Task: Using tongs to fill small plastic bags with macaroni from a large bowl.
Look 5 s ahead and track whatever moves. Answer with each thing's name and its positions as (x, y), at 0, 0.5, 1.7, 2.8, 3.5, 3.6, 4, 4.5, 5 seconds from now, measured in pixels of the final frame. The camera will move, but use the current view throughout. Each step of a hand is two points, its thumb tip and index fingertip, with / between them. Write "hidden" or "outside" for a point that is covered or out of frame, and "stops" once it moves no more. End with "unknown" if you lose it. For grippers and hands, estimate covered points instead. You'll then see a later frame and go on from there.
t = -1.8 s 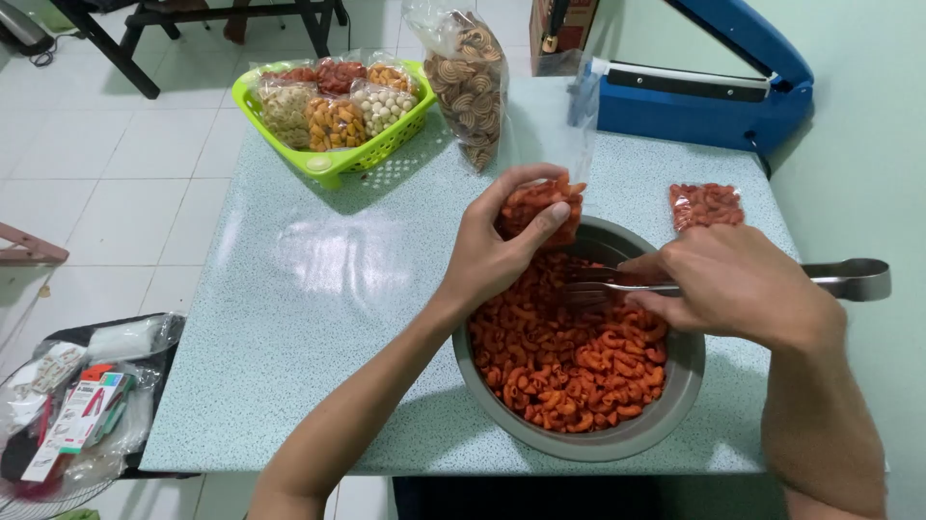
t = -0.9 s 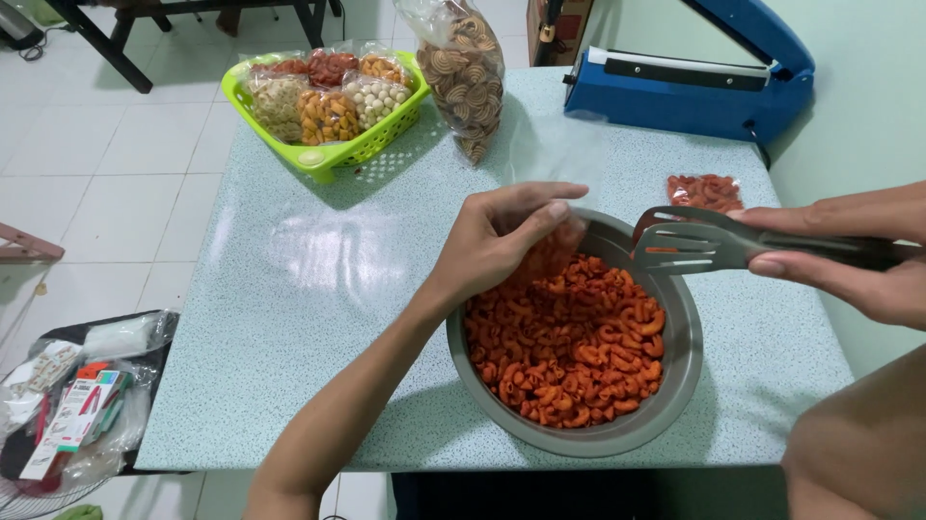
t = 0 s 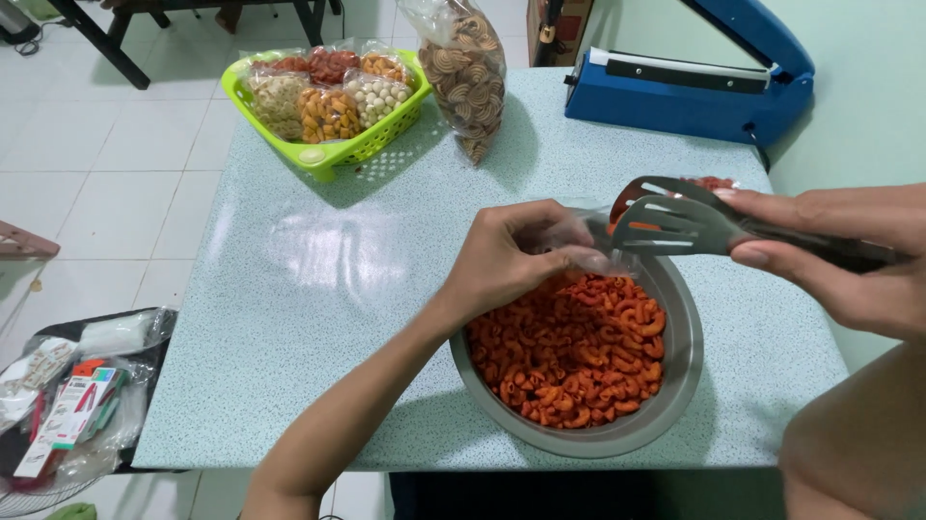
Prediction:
metal tongs: (781, 237) (724, 250) (783, 280) (682, 290) (682, 290) (682, 290) (682, 290) (696, 277) (699, 279)
small clear bag of macaroni: (567, 253) (566, 250) (547, 237) (556, 229) (581, 212) (580, 213) (532, 186) (528, 197) (539, 206)
left hand: (592, 257)/(590, 245) (602, 274)/(605, 239) (570, 212)/(588, 203) (566, 214)/(590, 201) (594, 261)/(596, 196) (592, 260)/(595, 199) (550, 207)/(543, 179) (540, 182)/(552, 177) (550, 193)/(570, 190)
right hand: (736, 259)/(720, 194) (693, 277)/(671, 201) (752, 314)/(745, 235) (584, 276)/(592, 189) (605, 211)/(603, 190) (599, 215)/(599, 197) (662, 338)/(635, 240) (641, 309)/(629, 264) (643, 305)/(637, 269)

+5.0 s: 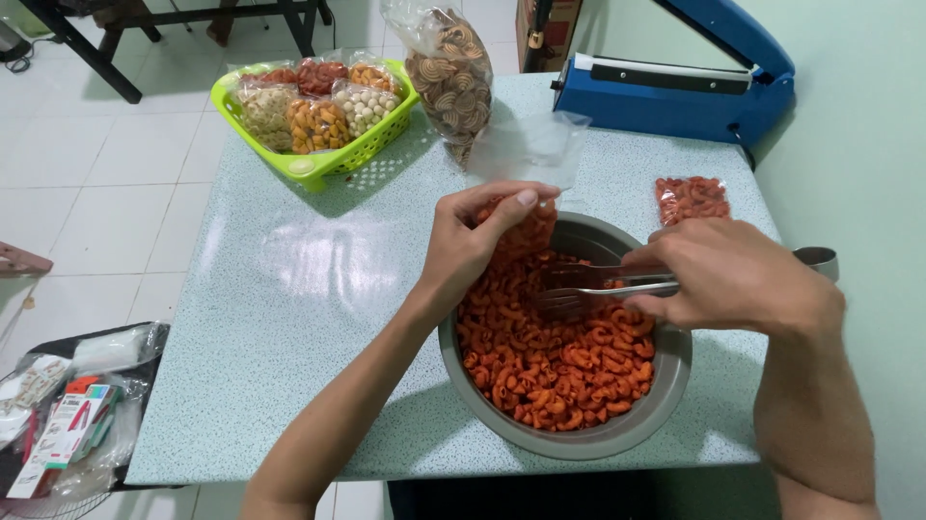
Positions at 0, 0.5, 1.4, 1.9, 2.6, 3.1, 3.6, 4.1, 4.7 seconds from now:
metal tongs: (683, 277) (687, 278) (751, 234) (700, 239) (789, 201) (666, 271) (673, 287) stops
small clear bag of macaroni: (524, 209) (522, 225) (549, 246) (552, 243) (533, 241) (532, 233) (554, 240) (582, 209) (580, 215)
left hand: (533, 196)/(554, 193) (533, 201)/(549, 196) (574, 245)/(564, 227) (582, 261)/(584, 228) (546, 209)/(567, 204) (541, 202)/(561, 191) (562, 230)/(576, 175) (562, 230)/(574, 174) (568, 233)/(570, 183)
right hand: (631, 304)/(625, 269) (627, 309)/(618, 277) (740, 277)/(722, 205) (690, 272)/(687, 201) (764, 240)/(774, 167) (625, 312)/(610, 256) (548, 275)/(542, 236) (598, 266)/(591, 181) (589, 211)/(580, 177)

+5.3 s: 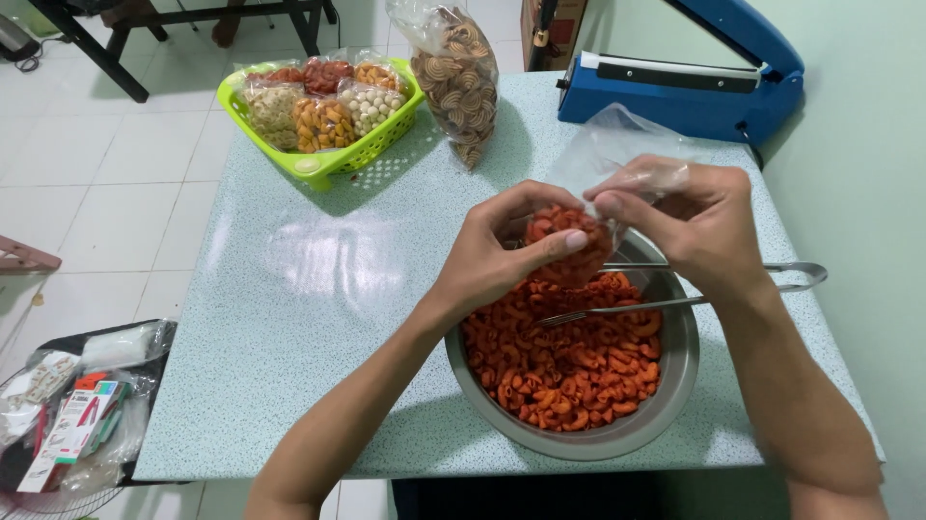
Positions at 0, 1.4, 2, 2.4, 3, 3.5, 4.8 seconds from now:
metal tongs: (680, 285) (680, 285) (683, 265) (656, 273) (658, 278) (762, 246) (737, 230)
small clear bag of macaroni: (579, 228) (591, 260) (540, 187) (538, 188) (535, 195) (535, 215) (569, 235)
left hand: (578, 238)/(581, 210) (585, 282)/(596, 247) (546, 196)/(538, 166) (546, 197)/(538, 172) (544, 199)/(543, 159) (542, 190)/(563, 182) (580, 257)/(591, 198)
right hand: (600, 205)/(594, 201) (703, 287)/(659, 196) (643, 306)/(626, 255) (618, 298)/(594, 266) (608, 305)/(596, 277) (753, 276)/(708, 217) (736, 259)/(718, 194)

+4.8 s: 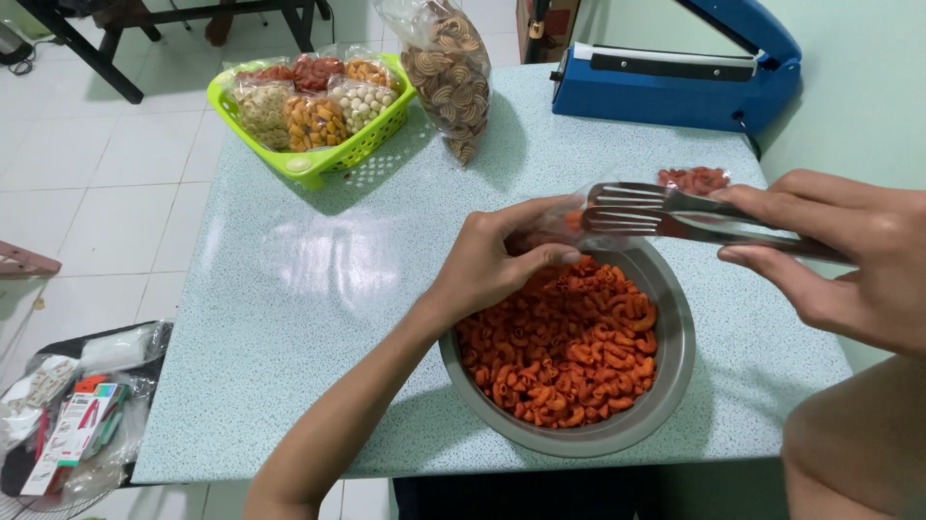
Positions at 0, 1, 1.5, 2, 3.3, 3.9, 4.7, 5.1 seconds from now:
metal tongs: (731, 227) (666, 263) (653, 278) stops
small clear bag of macaroni: (561, 234) (515, 205) (543, 228) (541, 235) (561, 226) (560, 223) (571, 232) (580, 241)
left hand: (573, 255)/(583, 195) (519, 193)/(530, 176) (544, 210)/(566, 191) (545, 209)/(552, 189) (569, 249)/(572, 213) (569, 244)/(567, 206) (570, 254)/(577, 209) (579, 267)/(582, 225)
right hand: (730, 256)/(712, 189) (614, 302)/(583, 211) (569, 224)/(568, 200) (544, 234)/(554, 225) (582, 200)/(590, 170) (610, 235)/(608, 112) (657, 214)/(617, 107) (636, 171)/(604, 149)

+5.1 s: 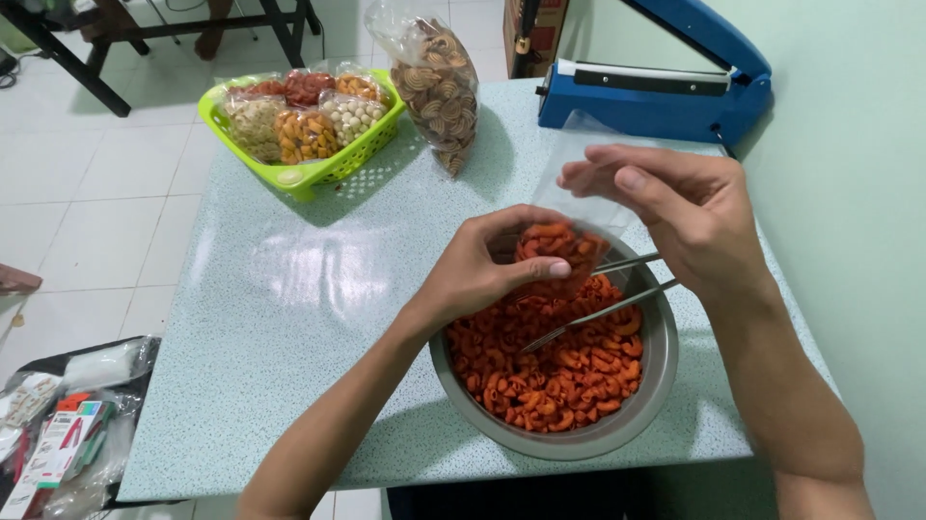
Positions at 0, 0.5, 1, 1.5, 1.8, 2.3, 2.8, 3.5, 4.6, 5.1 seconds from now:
small clear bag of macaroni: (567, 243) (567, 241) (590, 246) (574, 241) (575, 254) (545, 228) (546, 235) (569, 241) stops
left hand: (567, 268)/(569, 228) (571, 263)/(570, 217) (579, 283)/(586, 230) (573, 274)/(577, 223) (572, 260)/(585, 233) (527, 214)/(535, 201) (527, 215)/(531, 204) (567, 269)/(572, 230) stops
right hand: (618, 175)/(588, 154) (604, 204)/(568, 166) (656, 198)/(618, 167) (643, 217)/(603, 198) (639, 215)/(602, 193) (568, 228)/(552, 200) (566, 229)/(548, 198) (608, 203)/(594, 202) (643, 182)/(614, 167) (678, 165)/(633, 157)

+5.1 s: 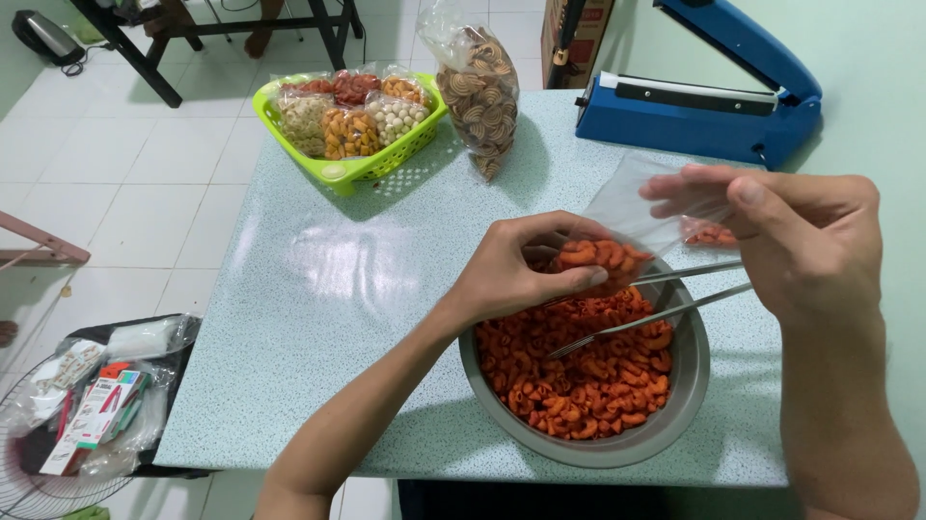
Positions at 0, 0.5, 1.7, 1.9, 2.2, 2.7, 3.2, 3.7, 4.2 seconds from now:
small clear bag of macaroni: (608, 250) (600, 245) (605, 256) (593, 257) (570, 227) (585, 199) (557, 222) (684, 146) (667, 194)
left hand: (599, 275)/(611, 237) (597, 264)/(602, 226) (594, 270)/(604, 239) (595, 258)/(597, 227) (568, 220)/(580, 184) (539, 220)/(563, 162) (567, 241)/(559, 191) (693, 205)/(678, 159) (643, 165)/(610, 154)
right hand: (729, 181)/(681, 171) (621, 237)/(604, 192) (665, 228)/(633, 211) (641, 258)/(620, 234) (584, 280)/(567, 253) (599, 240)/(616, 200) (631, 242)/(674, 151) (696, 179)/(720, 129) (678, 201)/(689, 181)

